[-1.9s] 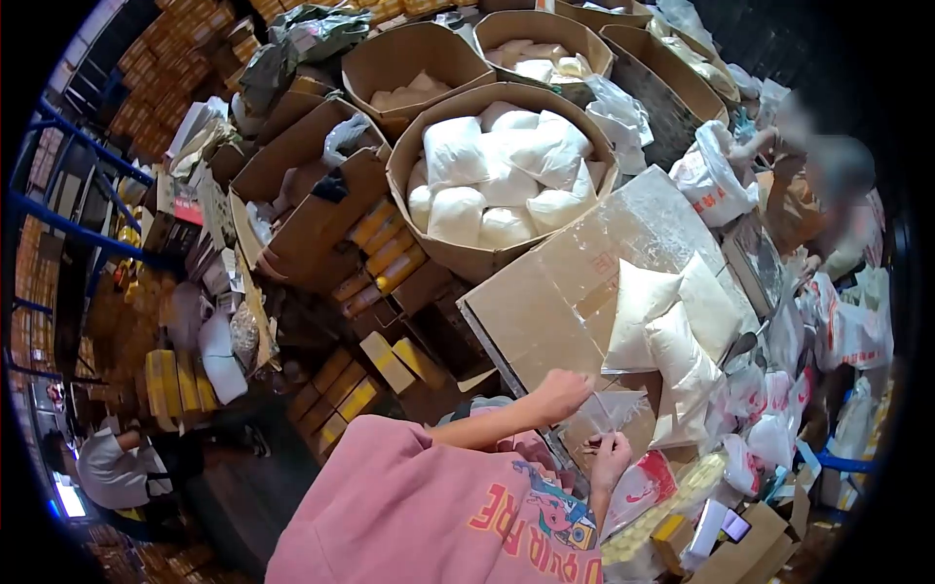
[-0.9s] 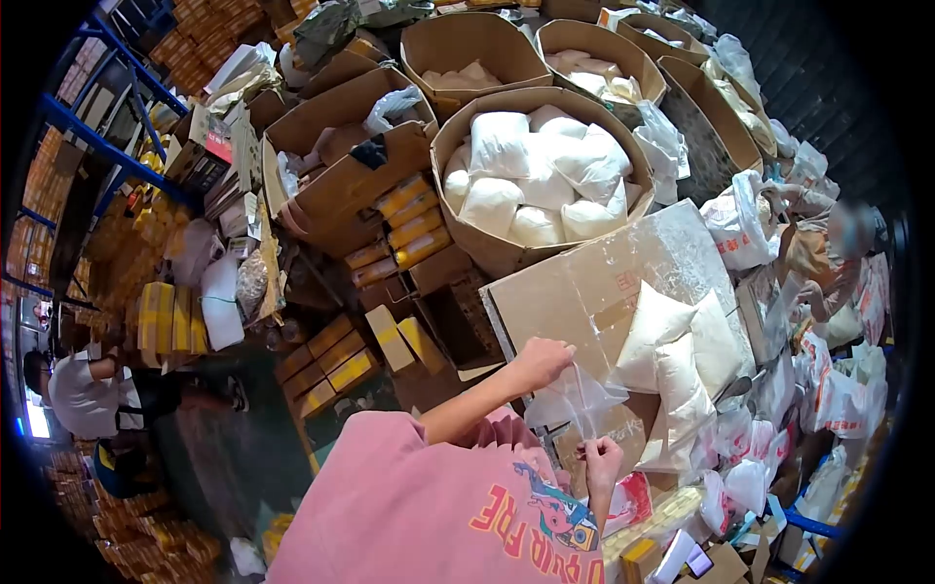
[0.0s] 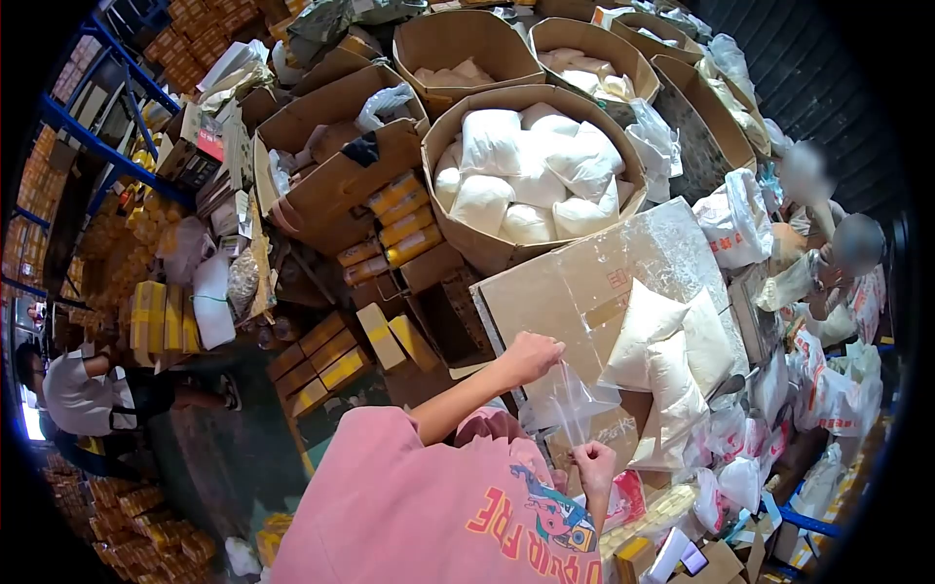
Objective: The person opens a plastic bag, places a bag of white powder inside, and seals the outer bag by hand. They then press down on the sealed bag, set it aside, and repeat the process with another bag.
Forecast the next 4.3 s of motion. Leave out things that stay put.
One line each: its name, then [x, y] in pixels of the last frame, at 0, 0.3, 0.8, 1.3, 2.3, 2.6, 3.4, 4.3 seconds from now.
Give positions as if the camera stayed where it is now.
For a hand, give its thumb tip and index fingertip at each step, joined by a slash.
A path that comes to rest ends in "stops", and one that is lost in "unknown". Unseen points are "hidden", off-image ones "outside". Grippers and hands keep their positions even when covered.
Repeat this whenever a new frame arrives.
clear zip-top plastic bag: [565, 401] [569, 402] [571, 406] [562, 405] [574, 418] [574, 411] [628, 438] [614, 450]
left hand: [557, 360]/[549, 355] [567, 353]/[562, 352] [568, 362]/[560, 359] [562, 365]/[545, 363] [530, 381]/[539, 375] [550, 414]/[566, 415] [600, 431]/[603, 431] [650, 425]/[650, 422]
right hand: [576, 448]/[577, 458] [573, 450]/[573, 459] [569, 458]/[568, 466] [569, 457]/[573, 466] [584, 463]/[596, 455] [594, 443]/[611, 428] [646, 455]/[647, 447] [647, 480]/[652, 469]

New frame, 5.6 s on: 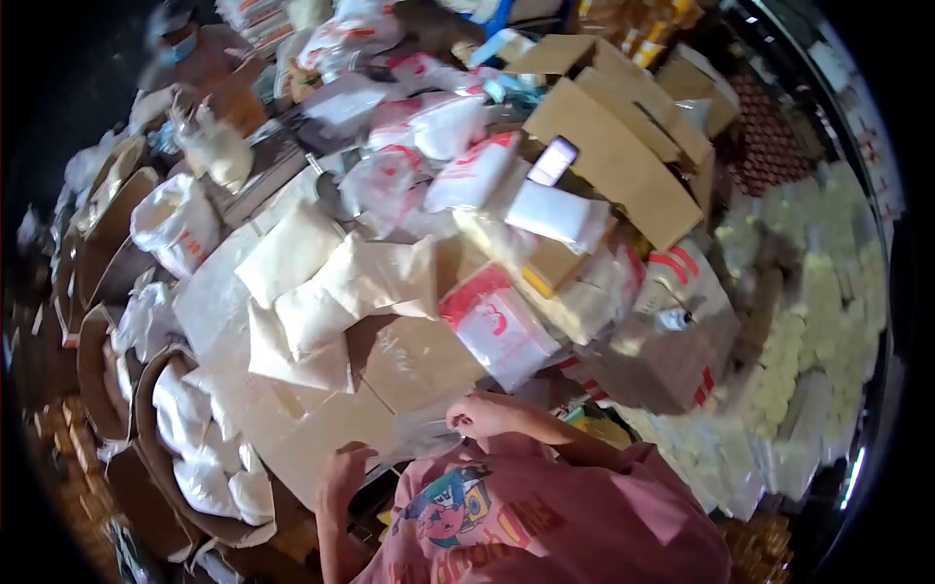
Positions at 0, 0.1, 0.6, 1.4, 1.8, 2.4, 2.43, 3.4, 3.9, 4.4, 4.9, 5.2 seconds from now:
clear zip-top plastic bag: [415, 439] [416, 430] [426, 388] [414, 297] [396, 326] [378, 423] [381, 424] [455, 461] [452, 445] [437, 431] stops
bag of white powder: [333, 296] [333, 296] [333, 296] [332, 300] [335, 317] [381, 389] [384, 389] [408, 378] [408, 378] [408, 378] [412, 381] [416, 378]
left hand: [362, 460]/[373, 454] [370, 463]/[377, 457] [344, 439]/[342, 428] [386, 293]/[391, 292] [359, 334]/[364, 339] [323, 406]/[333, 409] [324, 407]/[334, 410] [411, 453]/[415, 458] [423, 454]/[422, 453] [408, 438]/[406, 439] [415, 446]/[411, 451] [419, 442]/[411, 442]
right hand: [462, 428]/[457, 428] [464, 426]/[466, 422] [464, 314]/[467, 324] [359, 252]/[373, 258] [365, 276]/[369, 279] [385, 362]/[394, 376] [387, 363]/[396, 378] [464, 431]/[472, 437] [468, 398]/[468, 401] [461, 395]/[465, 400] [454, 390]/[447, 392] [458, 381]/[458, 385]

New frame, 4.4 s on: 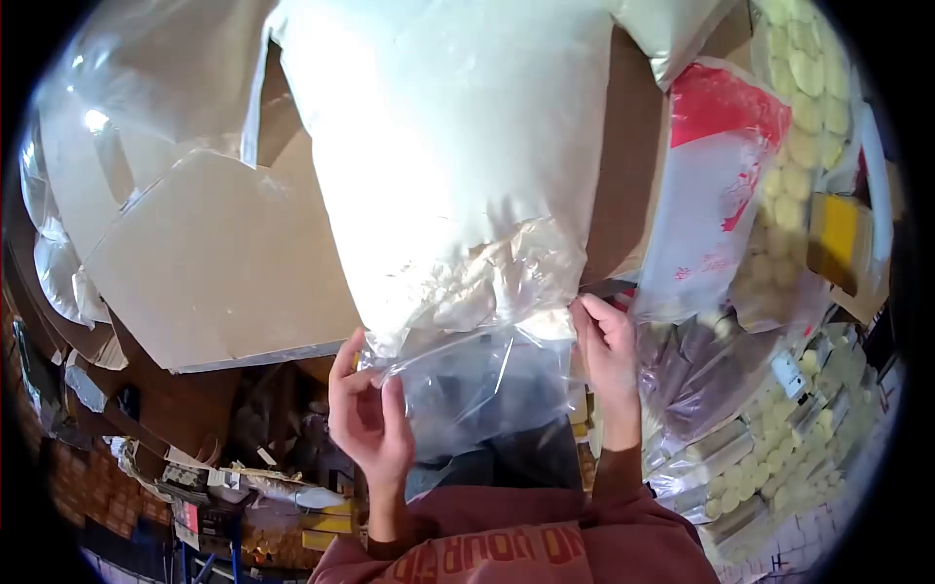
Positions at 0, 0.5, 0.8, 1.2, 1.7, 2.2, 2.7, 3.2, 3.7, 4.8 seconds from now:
clear zip-top plastic bag: [479, 391] [485, 437] [490, 422] [452, 426] [431, 424] [439, 389] [464, 366] [506, 427] [443, 405] [432, 467]
bag of white powder: [456, 161] [462, 184] [472, 177] [460, 173] [448, 143] [443, 121] [450, 133] [443, 219] [428, 245] [433, 367]
left hand: [387, 376]/[380, 379] [393, 378]/[374, 372] [403, 362]/[382, 350] [330, 351]/[320, 357] [311, 252]/[310, 253] [330, 305]/[300, 292] [306, 225]/[288, 259] [269, 258]/[254, 233] [317, 245]/[319, 274] [352, 326]/[359, 337]
right hand: [573, 306]/[573, 321] [587, 312]/[557, 290] [599, 280]/[585, 279] [569, 287]/[557, 285] [573, 302]/[558, 271] [596, 252]/[597, 217] [574, 207]/[552, 164] [636, 142]/[627, 107] [524, 219]/[551, 232] [532, 283]/[514, 291]

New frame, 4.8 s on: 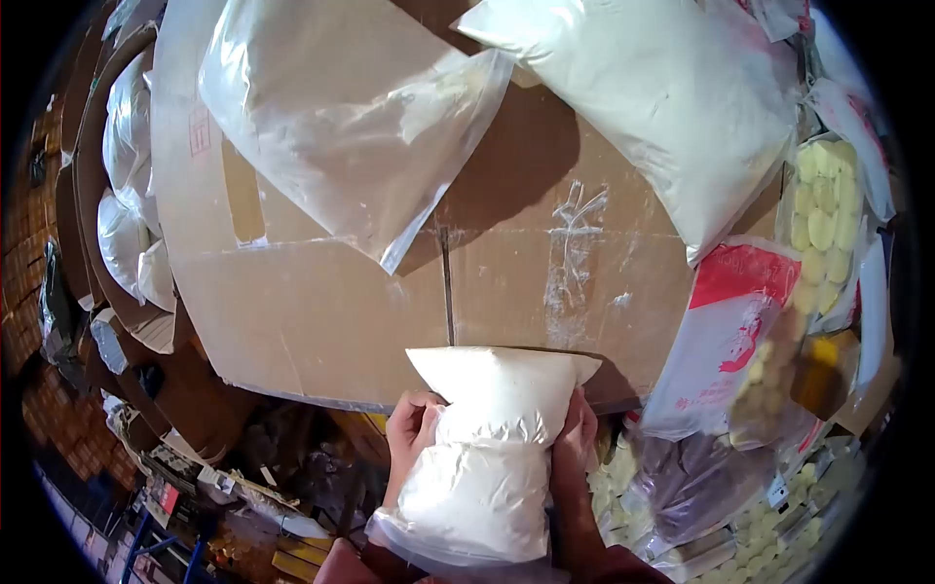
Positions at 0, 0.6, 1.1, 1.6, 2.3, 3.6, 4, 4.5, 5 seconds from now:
clear zip-top plastic bag: [470, 511] [477, 538] [578, 481] [586, 373] outside outside outside [528, 568] outside
bag of white powder: [485, 442] [518, 451] [521, 561] [548, 447] outside outside outside [528, 569] outside
left hand: [439, 404]/[440, 412] [458, 489]/[469, 455] [444, 568]/[451, 524] [496, 471]/[479, 455] outside outside outside [425, 579]/[417, 575] outside
right hand: [568, 397]/[554, 400] [550, 466]/[551, 443] [602, 524]/[627, 495] [607, 410]/[611, 412] [696, 517]/[704, 533] [623, 576]/[632, 578] outside [623, 542]/[635, 536] outside

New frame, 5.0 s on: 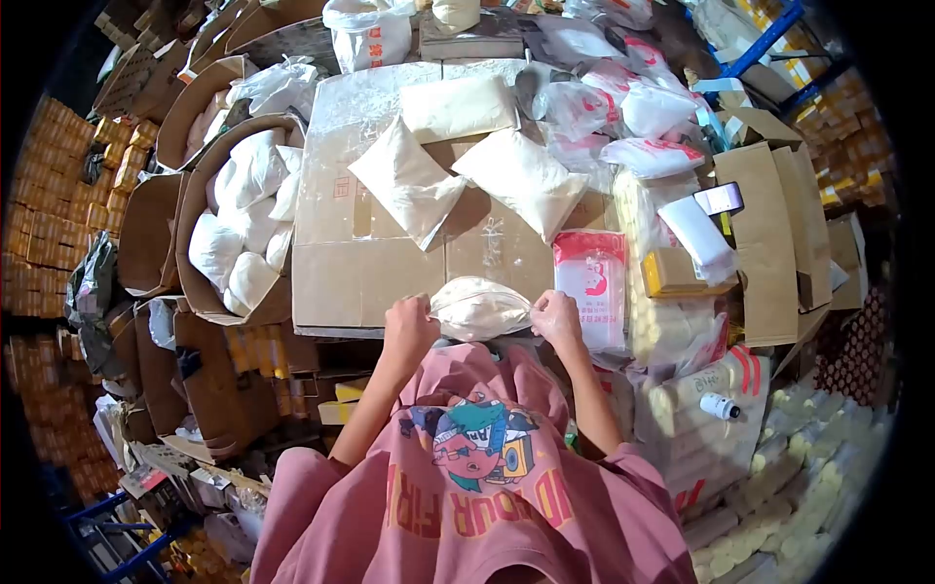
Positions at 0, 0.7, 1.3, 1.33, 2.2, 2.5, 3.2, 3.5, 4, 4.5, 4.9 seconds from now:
clear zip-top plastic bag: [479, 307] [480, 281] [476, 251] [476, 257] [479, 304] stops
bag of white powder: [479, 308] [477, 285] [476, 239] [476, 245] [479, 296] stops
left hand: [427, 316]/[424, 314] [424, 260]/[423, 261] [433, 285]/[430, 286] [434, 294]/[431, 295] [434, 334]/[428, 330] [432, 343]/[428, 341] [506, 355]/[505, 350] [511, 344]/[511, 343] [512, 345]/[511, 343] [499, 339]/[502, 341] [510, 346]/[507, 343]
right hand: [536, 308]/[538, 313] [539, 264]/[538, 274] [527, 292]/[528, 295] [524, 303]/[525, 305] [520, 330]/[521, 330] [522, 350]/[525, 341] [519, 341]/[521, 343] [518, 341]/[521, 342] [520, 343]/[522, 344] [513, 340]/[516, 341] [516, 341]/[514, 344]

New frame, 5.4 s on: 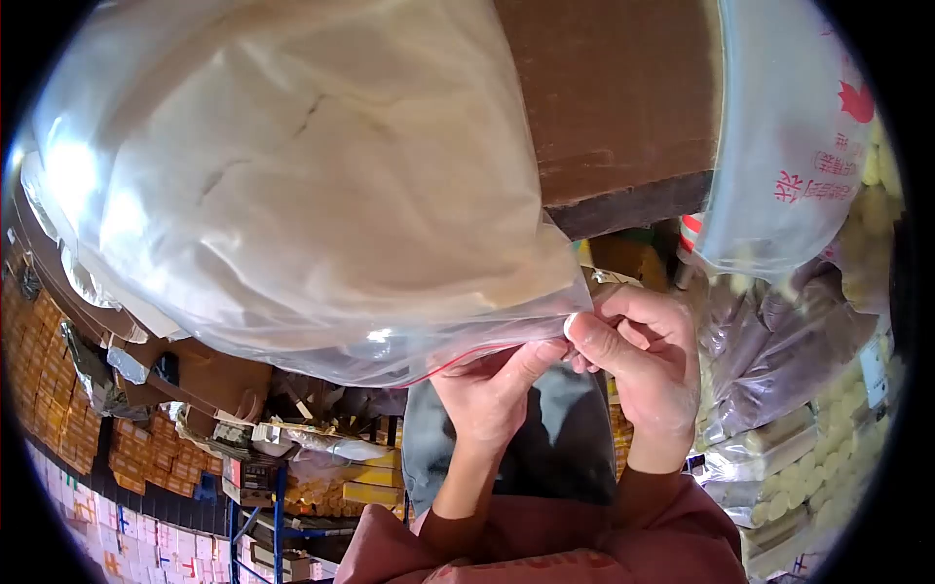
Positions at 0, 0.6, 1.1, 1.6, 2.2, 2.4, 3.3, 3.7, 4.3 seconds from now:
clear zip-top plastic bag: [314, 190] [317, 183] [319, 188] [347, 191] [382, 173] [389, 172] [396, 150] [385, 116] [355, 122]
bag of white powder: [314, 164] [317, 161] [323, 167] [350, 169] [381, 156] [387, 155] [391, 126] [371, 79] [338, 82]
left hand: [554, 347]/[537, 320] [536, 337]/[507, 303] [496, 342]/[475, 302] [513, 328]/[497, 306] [482, 335]/[478, 322] [465, 341]/[461, 322] [343, 344]/[341, 335] [278, 341]/[281, 333] [254, 356]/[254, 344]
right hand: [571, 324]/[566, 333] [570, 322]/[579, 329] [566, 324]/[576, 331] [568, 321]/[581, 329] [569, 315]/[584, 317] [571, 315]/[583, 322] [573, 308]/[585, 308] [578, 311]/[583, 314] [575, 312]/[577, 320]

